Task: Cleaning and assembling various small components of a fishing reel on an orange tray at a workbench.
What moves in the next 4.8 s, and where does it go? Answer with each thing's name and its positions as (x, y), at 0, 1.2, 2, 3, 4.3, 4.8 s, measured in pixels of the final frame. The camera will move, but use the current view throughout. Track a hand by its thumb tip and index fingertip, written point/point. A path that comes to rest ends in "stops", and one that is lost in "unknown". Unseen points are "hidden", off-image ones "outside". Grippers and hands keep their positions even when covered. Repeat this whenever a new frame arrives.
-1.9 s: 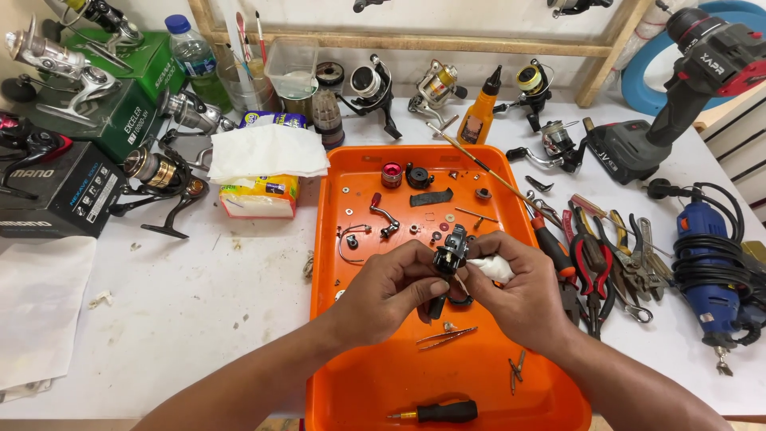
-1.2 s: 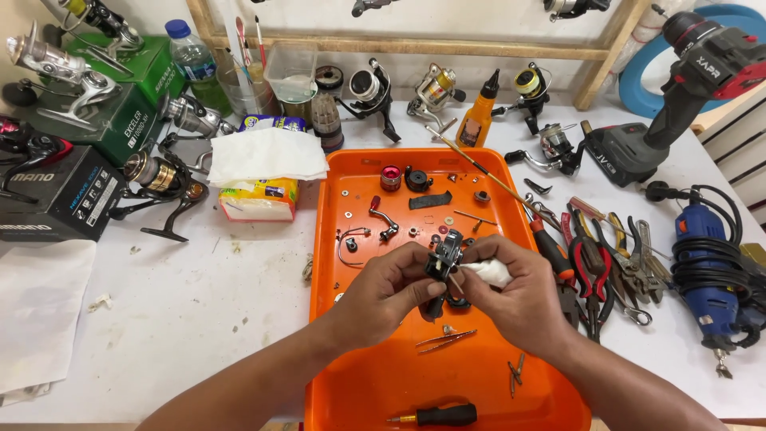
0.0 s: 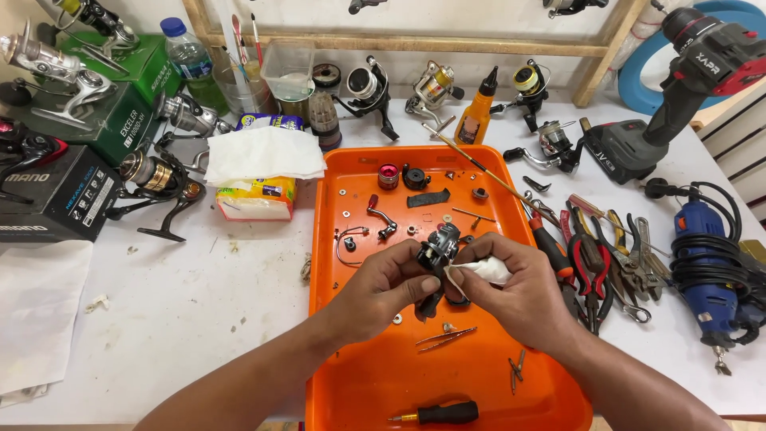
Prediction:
black fishing reel body: (438, 251) (423, 235) (437, 266) (430, 232) (451, 271) (449, 278)
crumpled white tissue: (486, 271) (512, 249) (487, 277) (496, 262) (493, 261) (497, 240)
left hand: (438, 283)/(447, 272) (417, 268)/(436, 260) (435, 288)/(439, 278) (417, 261)/(436, 256) (433, 290)/(448, 289) (427, 278)/(440, 266)
right hand: (446, 277)/(445, 271) (481, 242)/(490, 237) (451, 277)/(462, 272) (474, 256)/(471, 247) (477, 279)/(493, 249) (490, 240)/(485, 232)

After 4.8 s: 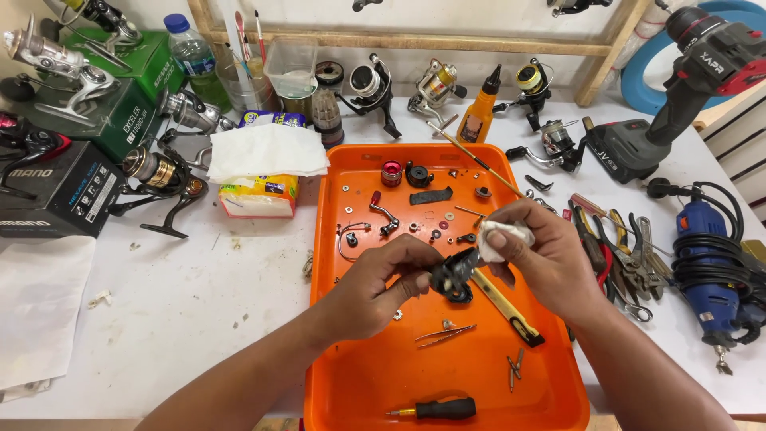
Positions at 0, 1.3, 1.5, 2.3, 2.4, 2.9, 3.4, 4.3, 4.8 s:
black fishing reel body: (452, 275) (455, 271) (452, 271) (430, 213) (431, 206) (428, 203) (451, 224) (451, 248) (431, 235)
crumpled white tissue: (500, 238) (476, 254) (487, 245) (488, 234) (490, 234) (487, 225) (471, 254) (483, 253) (516, 228)
left hand: (430, 275)/(443, 264) (412, 258)/(417, 265) (408, 257)/(415, 264) (396, 236)/(400, 213) (394, 234)/(397, 212) (401, 231)/(399, 219) (423, 254)/(433, 249) (426, 270)/(436, 267) (414, 260)/(418, 248)
right hand: (493, 238)/(488, 230) (494, 252)/(466, 251) (503, 237)/(481, 234) (500, 219)/(481, 212) (500, 217)/(483, 209) (492, 228)/(490, 205) (466, 259)/(480, 238) (485, 259)/(483, 256) (521, 230)/(511, 242)

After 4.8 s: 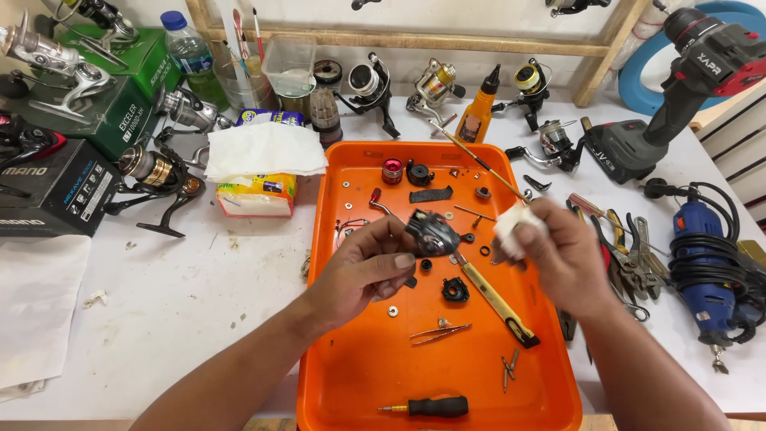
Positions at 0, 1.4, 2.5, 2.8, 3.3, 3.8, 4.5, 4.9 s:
black fishing reel body: (430, 235) (460, 283) (456, 271) (454, 277) (458, 280) (434, 227) (434, 225) (449, 253)
crumpled white tissue: (515, 227) (546, 204) stops
left hand: (412, 260)/(416, 247) (441, 297)/(440, 283) (425, 266)/(422, 262) (415, 260)/(426, 265) (416, 260)/(430, 260) (415, 252)/(420, 244) (409, 241)/(426, 251) (423, 256)/(427, 263)
right hand: (519, 230)/(509, 241) (461, 332)/(444, 247) (453, 304)/(449, 234) (444, 302)/(445, 252) (445, 295)/(448, 263) (500, 240)/(482, 214) (480, 247)/(477, 213) (463, 276)/(456, 218)

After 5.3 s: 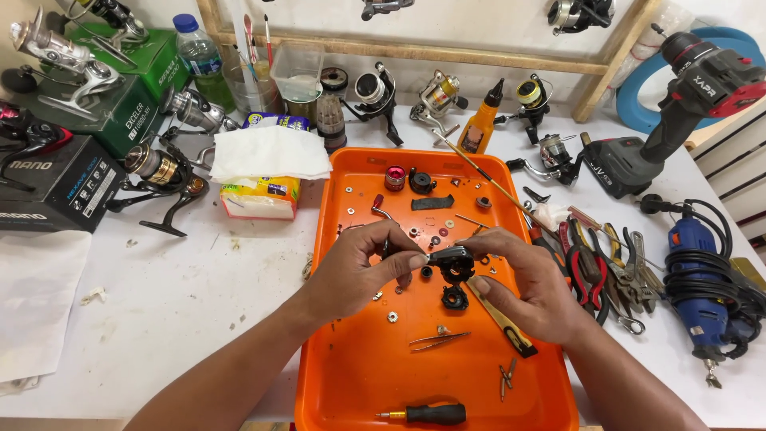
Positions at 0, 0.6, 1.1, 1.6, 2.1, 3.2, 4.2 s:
black fishing reel body: (452, 262) (448, 271) (444, 274) (424, 304) (410, 250) (437, 293) (446, 261)
left hand: (425, 259)/(424, 260) (418, 254)/(418, 261) (422, 261)/(420, 262) (411, 259)/(422, 263) (378, 209)/(394, 212) (426, 296)/(422, 274) (413, 250)/(422, 253)
right hand: (475, 278)/(459, 244) (473, 282)/(456, 253) (454, 301)/(449, 258) (448, 323)/(444, 264) (459, 271)/(459, 232) (450, 309)/(439, 277) (469, 264)/(471, 235)

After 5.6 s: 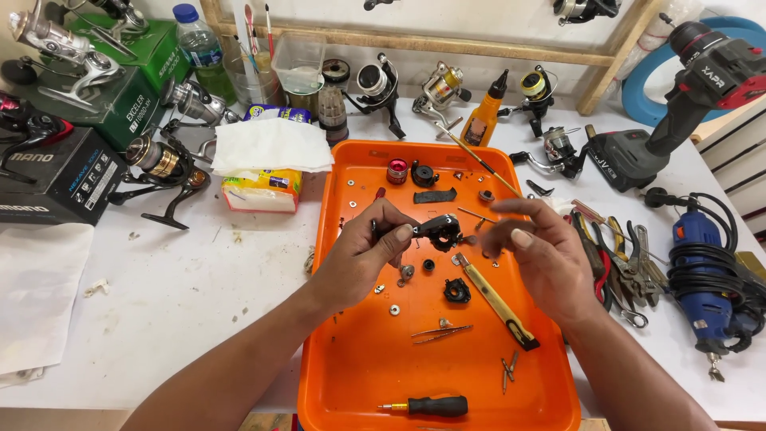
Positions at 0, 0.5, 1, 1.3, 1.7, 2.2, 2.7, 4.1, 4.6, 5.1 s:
black fishing reel body: (439, 231) (439, 231) (445, 260) (439, 284) (438, 286) (436, 271) (413, 245) (372, 219) (434, 311) (436, 310)
left hand: (407, 229)/(414, 231) (407, 230)/(413, 233) (416, 244)/(421, 231) (421, 261)/(424, 229) (416, 254)/(425, 226) (422, 240)/(443, 238) (397, 213)/(421, 218) (355, 194)/(387, 187) (449, 280)/(466, 297) (451, 291)/(460, 304)
right hand: (519, 240)/(495, 211) (505, 250)/(494, 229) (476, 252)/(457, 237) (453, 295)/(435, 260) (447, 302)/(439, 263) (452, 295)/(452, 253) (564, 188)/(554, 163) (484, 240)/(481, 225) (477, 276)/(455, 239) (469, 269)/(458, 247)

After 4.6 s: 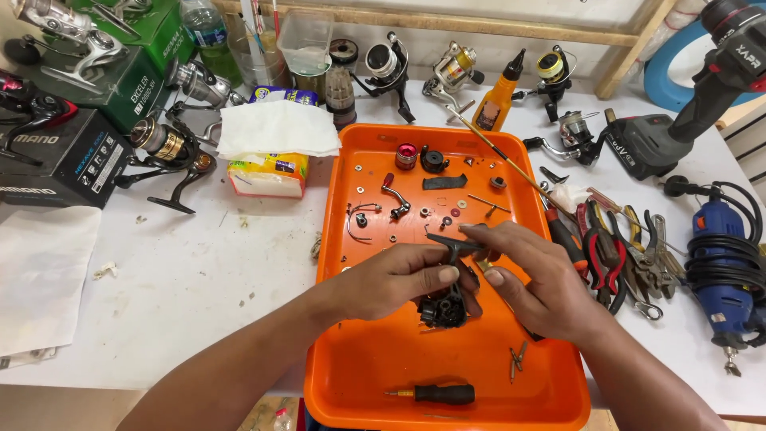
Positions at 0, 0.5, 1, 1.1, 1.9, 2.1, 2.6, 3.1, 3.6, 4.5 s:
black fishing reel body: (444, 302) (446, 301) (449, 272) (446, 272) (436, 240) (377, 173) (186, 119) (172, 141) (181, 151) (193, 148)
red-handled paintbrush: (276, 19) (276, 19) (276, 19) (276, 19) (276, 19) (276, 19) (276, 19) (276, 19) (276, 19) outside
left hand: (460, 271)/(477, 288) (462, 281)/(470, 294) (434, 242)/(468, 233) (430, 238)/(466, 234) (426, 220)/(446, 218) (361, 175)/(380, 151) (173, 135)/(194, 97) (186, 159)/(183, 124) (195, 159)/(189, 128) (205, 157)/(201, 129)
right hand: (490, 267)/(467, 227) (481, 259)/(469, 236) (509, 240)/(504, 201) (506, 242)/(499, 202) (497, 234)/(496, 189) (528, 206)/(517, 204) (447, 158)/(448, 159) (306, 67)/(313, 70) (271, 43)/(260, 21) outside

